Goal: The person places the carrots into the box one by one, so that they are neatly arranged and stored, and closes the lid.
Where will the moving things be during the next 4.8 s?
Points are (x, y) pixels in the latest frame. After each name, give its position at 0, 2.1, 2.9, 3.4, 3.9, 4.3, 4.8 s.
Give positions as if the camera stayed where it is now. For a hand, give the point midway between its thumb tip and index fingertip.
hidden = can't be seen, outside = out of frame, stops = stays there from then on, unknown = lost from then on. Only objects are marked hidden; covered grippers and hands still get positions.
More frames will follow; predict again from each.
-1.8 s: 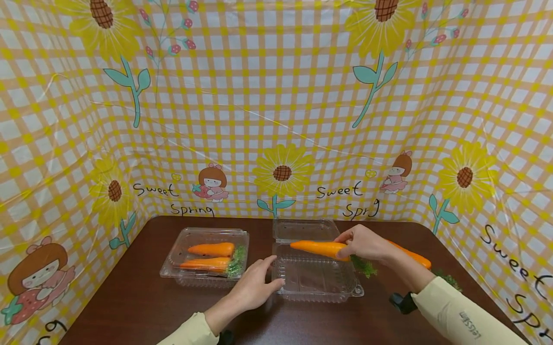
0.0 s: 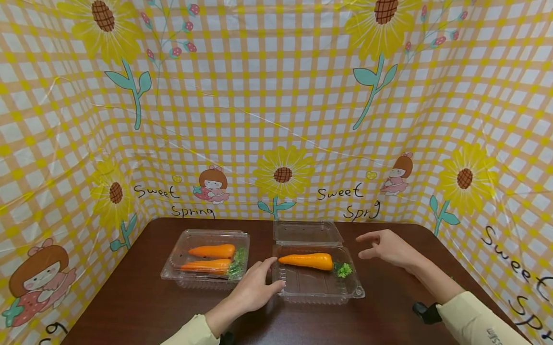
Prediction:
dark orange carrot with green leaves: hidden (410, 258) (402, 255) (386, 246) (366, 242) (343, 247) (317, 262)
right hand: (369, 246) (429, 264) (421, 257) (407, 249) (388, 245) (367, 250) (344, 262)

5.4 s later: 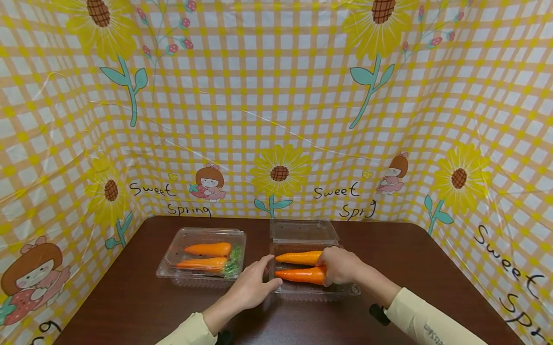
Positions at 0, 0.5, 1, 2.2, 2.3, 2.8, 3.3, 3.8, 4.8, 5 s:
left hand: (293, 265) (295, 255) (291, 238) (291, 218) (290, 216) (288, 230) (288, 253) (287, 260) (293, 285) (293, 285)
right hand: (335, 274) (334, 260) (349, 232) (354, 228) (355, 227) (359, 238) (362, 253) (364, 258) (377, 286) (374, 288)

